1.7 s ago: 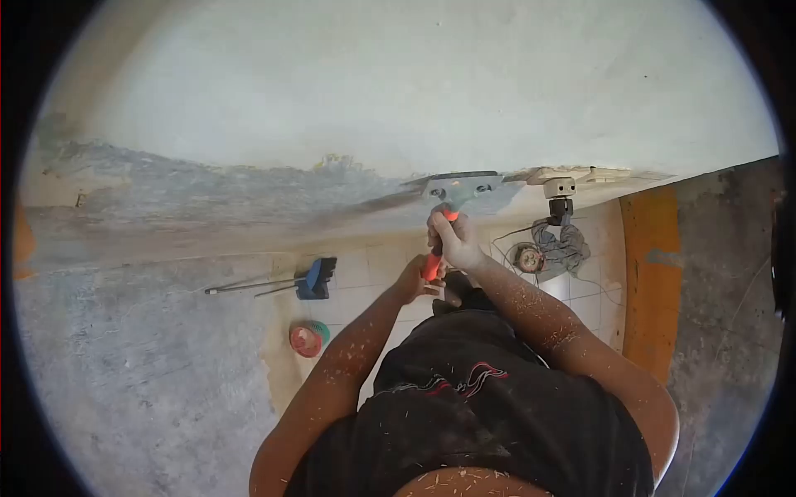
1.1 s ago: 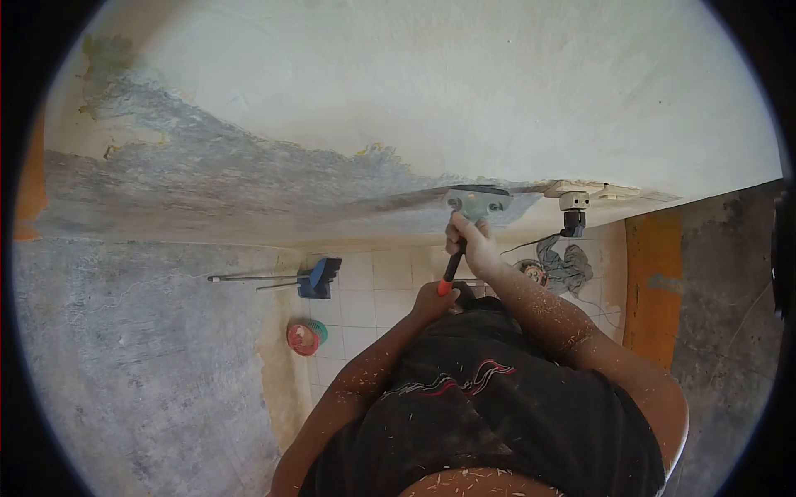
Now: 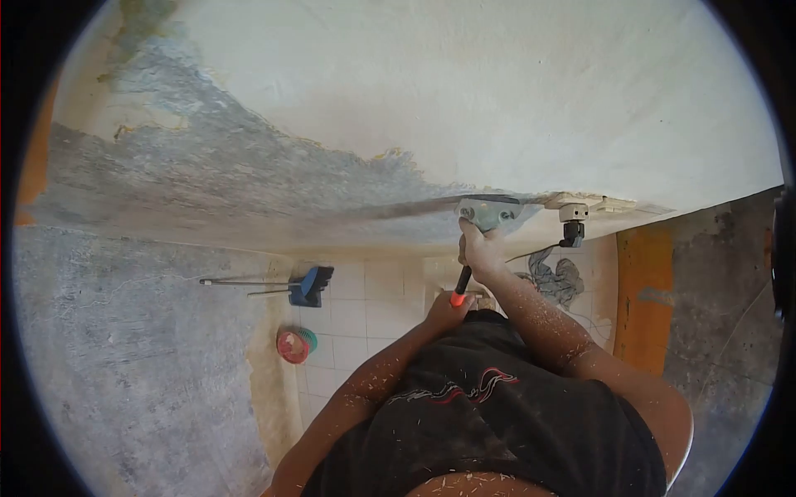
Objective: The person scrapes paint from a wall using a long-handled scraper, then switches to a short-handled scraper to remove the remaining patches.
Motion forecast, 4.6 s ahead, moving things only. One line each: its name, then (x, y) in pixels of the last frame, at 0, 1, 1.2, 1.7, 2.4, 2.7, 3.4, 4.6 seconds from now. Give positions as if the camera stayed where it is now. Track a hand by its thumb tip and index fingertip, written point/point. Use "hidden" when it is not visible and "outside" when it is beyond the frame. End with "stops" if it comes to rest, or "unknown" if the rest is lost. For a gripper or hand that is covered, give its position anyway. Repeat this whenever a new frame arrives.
paint scraper with orange and black handle: (473, 252) (475, 251) (477, 247) (473, 251) (477, 237) (472, 249) (476, 253) (443, 238)
left hand: (473, 297)/(470, 304) (469, 301)/(462, 307) (472, 296)/(462, 306) (467, 298)/(457, 307) (467, 287)/(454, 298) (468, 294)/(453, 305) (468, 299)/(456, 313) (448, 288)/(438, 297)
right hand: (461, 218)/(464, 228) (467, 218)/(470, 227) (468, 212)/(471, 222) (466, 216)/(471, 226) (464, 204)/(471, 216) (465, 213)/(470, 224) (467, 218)/(475, 228) (423, 207)/(426, 211)

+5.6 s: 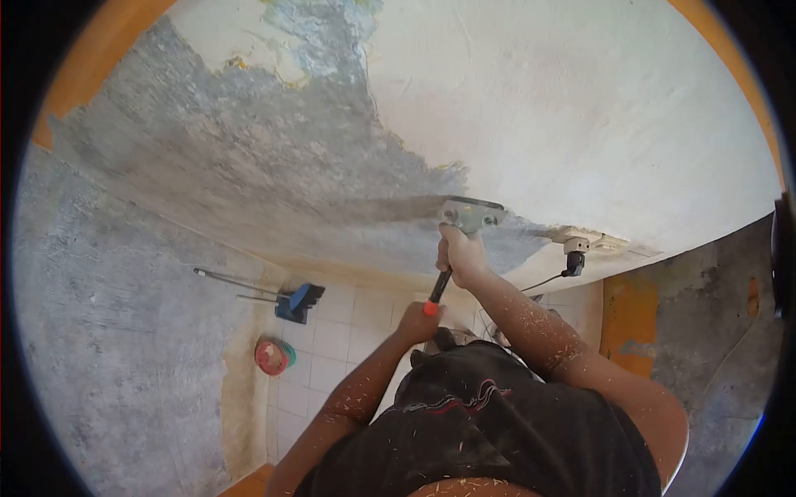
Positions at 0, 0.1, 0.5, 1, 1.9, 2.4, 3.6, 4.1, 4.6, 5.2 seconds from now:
paint scraper with orange and black handle: (451, 258) (450, 261) (445, 260) (443, 269) (439, 295) (378, 257) (355, 169) (377, 166) (357, 164) (349, 179)
left hand: (445, 308)/(435, 320) (446, 311)/(436, 321) (444, 312)/(435, 326) (445, 322)/(436, 335) (431, 345)/(426, 347) (366, 340)/(364, 325) (407, 365)/(351, 308) (440, 334)/(383, 284) (421, 337)/(373, 288) (412, 353)/(362, 291)
right hand: (443, 227)/(446, 234) (441, 230)/(445, 238) (435, 231)/(440, 239) (427, 238)/(438, 246) (427, 267)/(434, 273) (363, 208)/(372, 223) (359, 45)/(308, 61) (366, 54)/(315, 75) (339, 44)/(289, 65) (327, 49)/(293, 77)

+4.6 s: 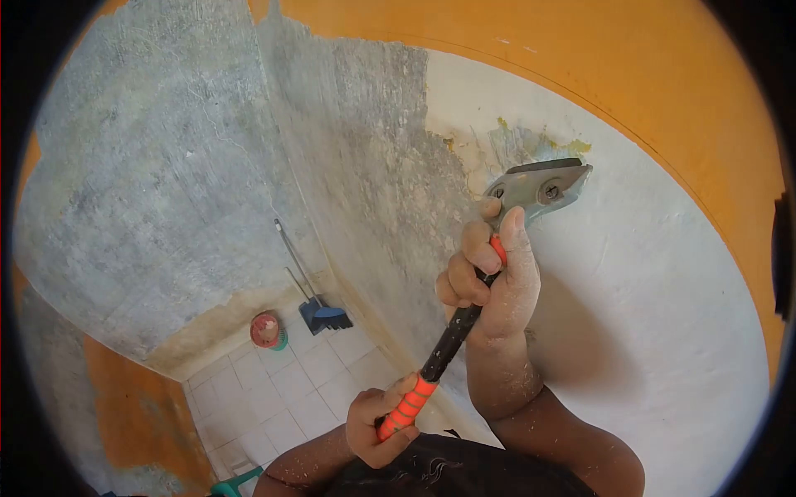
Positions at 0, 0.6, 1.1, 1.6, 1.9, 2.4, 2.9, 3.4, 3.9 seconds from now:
paint scraper with orange and black handle: (476, 297) (464, 304) (452, 291) (450, 292) (453, 301) (447, 275) (449, 294) (454, 284) (454, 287)
left hand: (411, 427)/(413, 373) (398, 432)/(405, 370) (382, 419)/(398, 357) (379, 413)/(394, 351) (377, 410)/(396, 351) (370, 386)/(391, 331) (373, 388)/(395, 342) (369, 376)/(391, 331) (361, 374)/(385, 333)
right hand: (528, 214)/(490, 201) (519, 211)/(486, 211) (514, 185)/(477, 188) (512, 198)/(474, 200) (521, 213)/(481, 211) (530, 185)/(484, 170) (526, 225)/(481, 208) (543, 213)/(492, 193) (540, 227)/(495, 206)

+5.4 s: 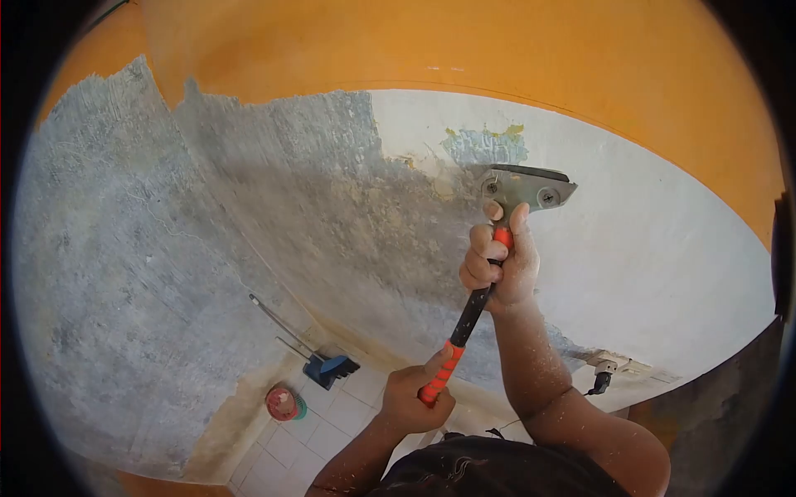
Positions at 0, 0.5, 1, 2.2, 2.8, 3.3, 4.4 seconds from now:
paint scraper with orange and black handle: (485, 282) (483, 252) (483, 274) (471, 263) (469, 277) (457, 253) (460, 251)
left hand: (440, 388)/(448, 342) (441, 375)/(447, 322) (433, 389)/(443, 339) unknown
right hand: (528, 205)/(496, 214) (526, 166)/(493, 174) (530, 195)/(500, 204) (506, 173)/(478, 193) (501, 185)/(476, 204) (486, 159)/(461, 177) (504, 160)/(473, 176)

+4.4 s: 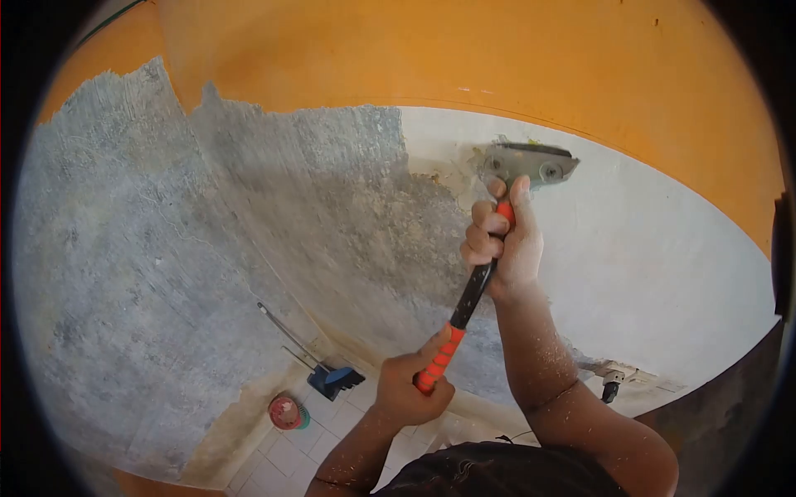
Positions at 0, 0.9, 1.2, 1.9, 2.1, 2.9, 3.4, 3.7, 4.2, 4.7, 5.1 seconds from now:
paint scraper with orange and black handle: (486, 263) (485, 259) (494, 277) (502, 279) (499, 262) (513, 287) (499, 263) (503, 273) (499, 244) (509, 266) (501, 248)
left hand: (440, 380)/(444, 327) (441, 378)/(445, 325) (444, 387)/(451, 337) (448, 386)/(459, 335) (444, 380)/(453, 325) (462, 397)/(472, 346) (457, 375)/(458, 324) (456, 386)/(461, 335) (447, 370)/(448, 313) (456, 379)/(462, 324) (452, 368)/(455, 313)
right hand: (528, 179)/(500, 194) (527, 176)/(498, 192) (534, 192)/(507, 206) (543, 190)/(518, 207) (542, 174)/(516, 189) (556, 197)/(533, 214) (532, 176)/(509, 195) (538, 175)/(514, 195) (539, 153)/(512, 169) (549, 177)/(520, 192) (541, 152)/(515, 170)

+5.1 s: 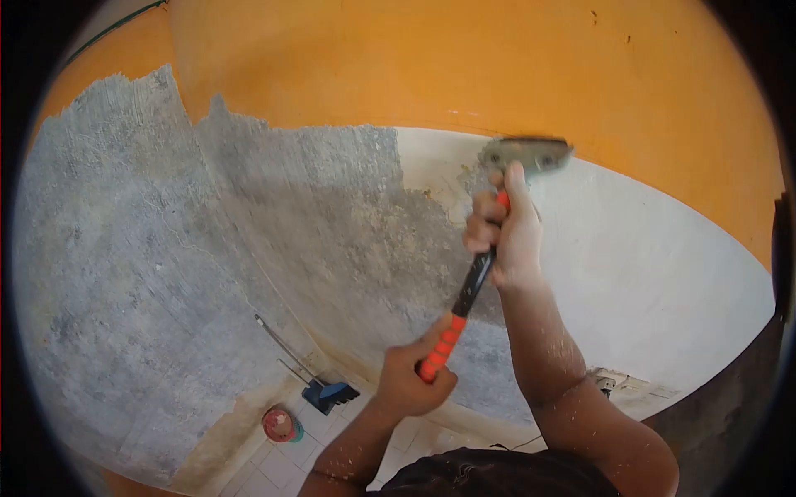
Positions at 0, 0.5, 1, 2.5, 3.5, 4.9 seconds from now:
paint scraper with orange and black handle: (485, 253) (490, 264) (493, 279) (470, 264) (460, 272) (459, 255)
left hand: (442, 368)/(444, 315) (454, 377)/(452, 326) (466, 385)/(463, 334) (468, 365)/(444, 328) (441, 366)/(433, 327) (434, 354)/(427, 315)
right hand: (520, 166)/(497, 183) (517, 180)/(497, 195) (514, 195)/(495, 211) (478, 186)/(462, 201) (481, 195)/(463, 213) (484, 182)/(464, 196)

